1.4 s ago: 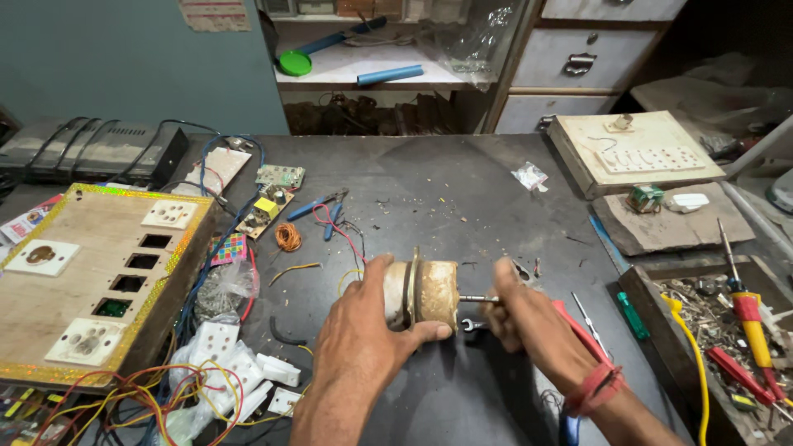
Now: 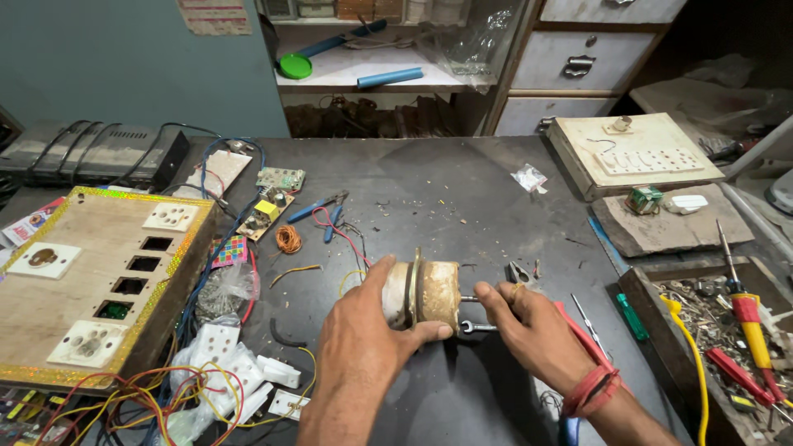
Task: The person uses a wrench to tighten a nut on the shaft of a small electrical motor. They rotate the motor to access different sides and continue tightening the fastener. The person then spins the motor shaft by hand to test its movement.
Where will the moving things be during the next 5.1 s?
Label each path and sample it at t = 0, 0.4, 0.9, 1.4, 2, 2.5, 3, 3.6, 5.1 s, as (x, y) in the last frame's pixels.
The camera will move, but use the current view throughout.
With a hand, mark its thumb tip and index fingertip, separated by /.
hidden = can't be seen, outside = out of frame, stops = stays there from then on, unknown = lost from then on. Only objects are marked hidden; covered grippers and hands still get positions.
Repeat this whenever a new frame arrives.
small beige electric motor: (421, 295) (420, 295) (424, 287) (430, 294) (430, 303) (440, 306) (459, 311) (541, 129) (493, 174)
left hand: (446, 336)/(383, 256) (460, 333)/(371, 254) (420, 296)/(372, 264) (406, 260)/(408, 267) (367, 267)/(407, 254) (396, 266)/(430, 263) (443, 279)/(445, 281) (359, 225)/(384, 250) (376, 244)/(394, 266)
right hand: (482, 290)/(501, 325) (468, 297)/(473, 257) (446, 321)/(458, 263) (443, 336)/(481, 237) (450, 364)/(472, 255) (454, 351)/(485, 256) (456, 338)/(494, 259) (515, 147)/(561, 107) (480, 185)/(530, 139)

